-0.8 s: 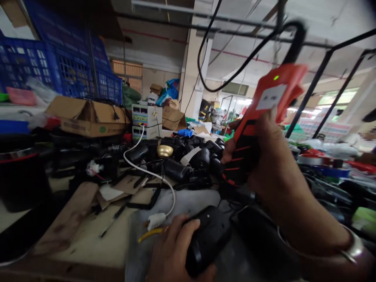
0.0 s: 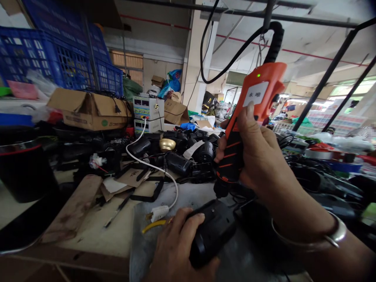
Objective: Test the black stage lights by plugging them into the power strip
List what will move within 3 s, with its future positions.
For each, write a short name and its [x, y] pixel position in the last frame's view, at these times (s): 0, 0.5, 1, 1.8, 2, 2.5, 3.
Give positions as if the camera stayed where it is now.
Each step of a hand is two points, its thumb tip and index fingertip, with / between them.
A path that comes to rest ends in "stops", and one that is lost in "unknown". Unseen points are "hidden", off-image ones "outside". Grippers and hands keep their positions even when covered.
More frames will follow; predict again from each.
orange electric screwdriver: [248, 125] [244, 124] [252, 126] [256, 127] [260, 124] [255, 127] [254, 127]
right hand: [240, 106]/[225, 131] [231, 106]/[223, 131] [244, 104]/[227, 129] [250, 102]/[232, 129] [252, 100]/[236, 123] [249, 101]/[233, 124] [244, 103]/[230, 126]

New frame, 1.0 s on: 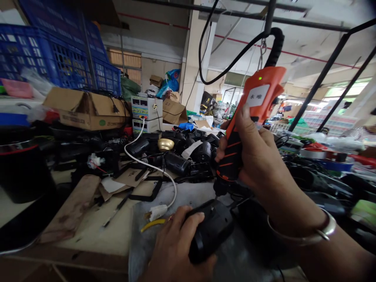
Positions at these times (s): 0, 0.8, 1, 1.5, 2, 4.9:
black stage light: [209, 230] [209, 230] [209, 230] [209, 230] [209, 230] [217, 223]
orange electric screwdriver: [247, 127] [251, 128] [255, 126] [250, 128] [249, 128] outside
left hand: [199, 253]/[203, 216] [198, 253]/[204, 216] [197, 254]/[203, 216] [200, 254]/[204, 216] [200, 255]/[204, 216] [309, 238]/[300, 221]
right hand: [239, 106]/[224, 129] [245, 104]/[229, 130] [247, 102]/[232, 124] [244, 103]/[230, 125] [240, 105]/[227, 127] [358, 152]/[346, 166]

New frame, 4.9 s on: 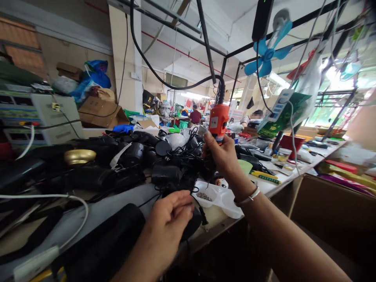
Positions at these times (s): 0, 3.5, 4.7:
black stage light: [109, 239] [100, 248] [126, 239]
orange electric screwdriver: [216, 137] [141, 115] [82, 119]
left hand: [191, 206]/[191, 193] outside/[84, 233] [118, 271]/[115, 227]
right hand: [204, 133]/[207, 143] [128, 84]/[110, 107] [46, 99]/[69, 126]

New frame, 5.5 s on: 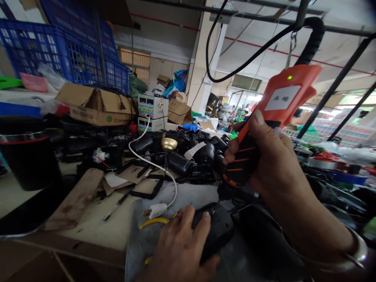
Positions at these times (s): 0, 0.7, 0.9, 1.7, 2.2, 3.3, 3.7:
black stage light: [211, 231] [215, 235] [214, 233] [212, 234] [210, 232] [206, 234] [204, 225]
orange electric screwdriver: [264, 128] [257, 131] [275, 136] [266, 139] [262, 133] [204, 126] [204, 126]
left hand: [212, 257]/[207, 215] [216, 263]/[211, 225] [213, 258]/[211, 222] [203, 264]/[209, 220] [204, 269]/[202, 212] [206, 270]/[190, 195] [198, 248]/[192, 207]
right hand: [247, 113]/[237, 134] [228, 136]/[230, 159] [236, 139]/[238, 163] [242, 138]/[247, 146] [238, 133]/[248, 139] [234, 268]/[215, 197] [236, 157]/[248, 138]

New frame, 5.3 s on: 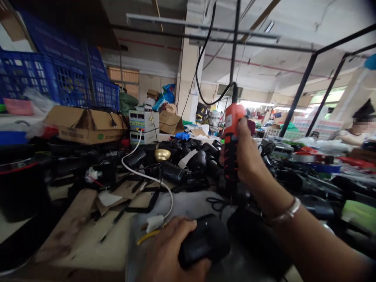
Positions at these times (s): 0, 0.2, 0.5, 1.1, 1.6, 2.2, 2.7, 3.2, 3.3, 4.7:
black stage light: [204, 241] [203, 243] [204, 243] [204, 243] [204, 243] [205, 244] [205, 244] [203, 242] [202, 237] [211, 257]
orange electric screwdriver: [232, 145] [238, 144] [250, 141] [238, 146] [235, 145] [230, 144] [223, 144] [216, 145] [215, 142] [207, 149]
left hand: [193, 261]/[197, 228] [194, 260]/[197, 226] [195, 262]/[198, 227] [194, 263]/[198, 228] [195, 263]/[197, 227] [195, 264]/[198, 228] [194, 261]/[199, 230] [196, 258]/[198, 234] [196, 257]/[196, 227] outside/[199, 236]

